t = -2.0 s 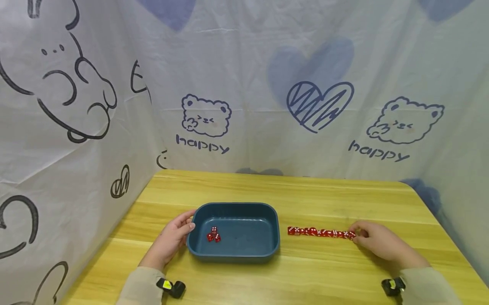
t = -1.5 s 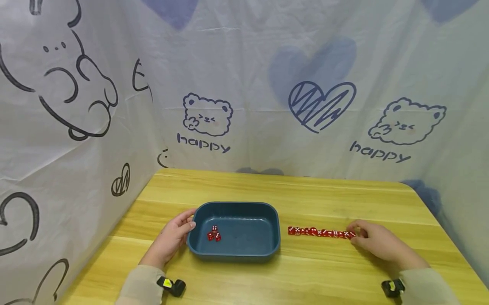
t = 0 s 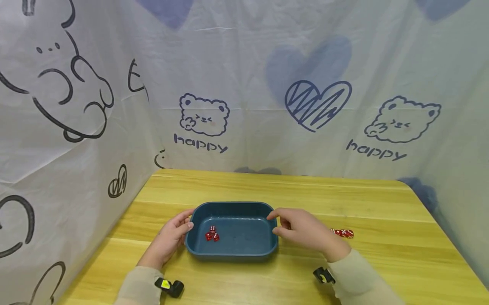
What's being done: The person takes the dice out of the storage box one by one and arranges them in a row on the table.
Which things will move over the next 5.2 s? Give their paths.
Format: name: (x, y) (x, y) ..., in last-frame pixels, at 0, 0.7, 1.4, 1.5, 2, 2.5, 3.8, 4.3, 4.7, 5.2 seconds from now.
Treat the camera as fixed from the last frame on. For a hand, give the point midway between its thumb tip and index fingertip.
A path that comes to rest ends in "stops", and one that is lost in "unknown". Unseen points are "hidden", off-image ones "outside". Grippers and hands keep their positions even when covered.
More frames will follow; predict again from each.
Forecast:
red die with white dots: (216, 237) (216, 237) (216, 237) (216, 237) (219, 243) (220, 246) (231, 228) (248, 222) (264, 221) (292, 222)
right hand: (266, 222) (227, 223) (216, 233) (216, 234) (218, 242) (219, 243) (229, 226) (244, 219) (260, 218) (286, 219)

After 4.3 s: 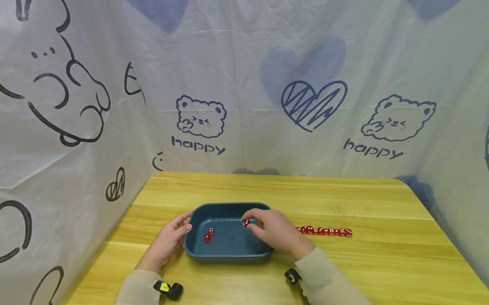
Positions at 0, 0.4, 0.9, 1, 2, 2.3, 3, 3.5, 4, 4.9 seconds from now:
red die with white dots: (246, 223) (262, 222) (290, 222) (294, 223) (341, 227) (350, 226) (355, 232) (354, 233) hidden hidden
right hand: (243, 220) (258, 218) (285, 219) (288, 220) (331, 221) (339, 222) (345, 228) (343, 229) (335, 225) (309, 222)

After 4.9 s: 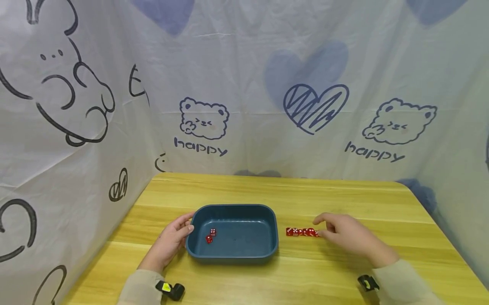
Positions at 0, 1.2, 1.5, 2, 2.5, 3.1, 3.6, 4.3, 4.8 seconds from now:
red die with white dots: (213, 232) (213, 232) (213, 232) (213, 232) (213, 232) (214, 235) (222, 240) (230, 229) (251, 220)
right hand: (310, 224) (263, 228) (246, 231) (225, 230) (214, 233) (213, 236) (222, 239) (227, 228) (245, 219)

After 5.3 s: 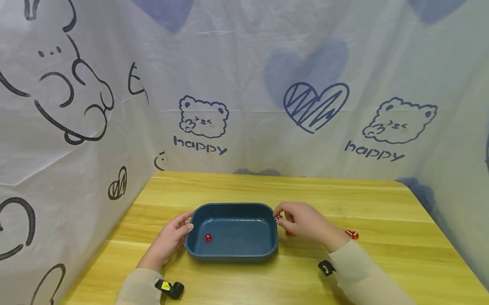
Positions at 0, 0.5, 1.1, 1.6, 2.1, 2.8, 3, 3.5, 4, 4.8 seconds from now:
red die with white dots: (279, 218) (319, 223) (359, 226) (362, 233) stops
right hand: (272, 216) (310, 220) (346, 222) (349, 229) (347, 231) (315, 225) (305, 224) (276, 227) (243, 230) (207, 239)

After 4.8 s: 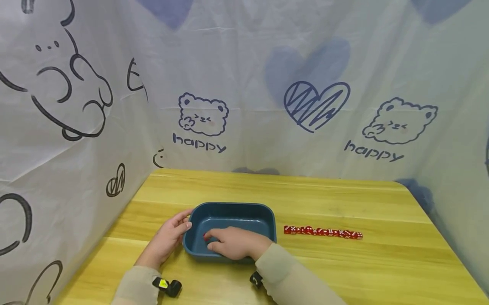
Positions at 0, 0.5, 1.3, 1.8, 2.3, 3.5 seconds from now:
red die with white dots: (207, 237) (206, 236) (212, 238) (233, 227) (301, 225) (367, 234)
right hand: (206, 238) (201, 234) (212, 236) (230, 225) (294, 222) (356, 231)

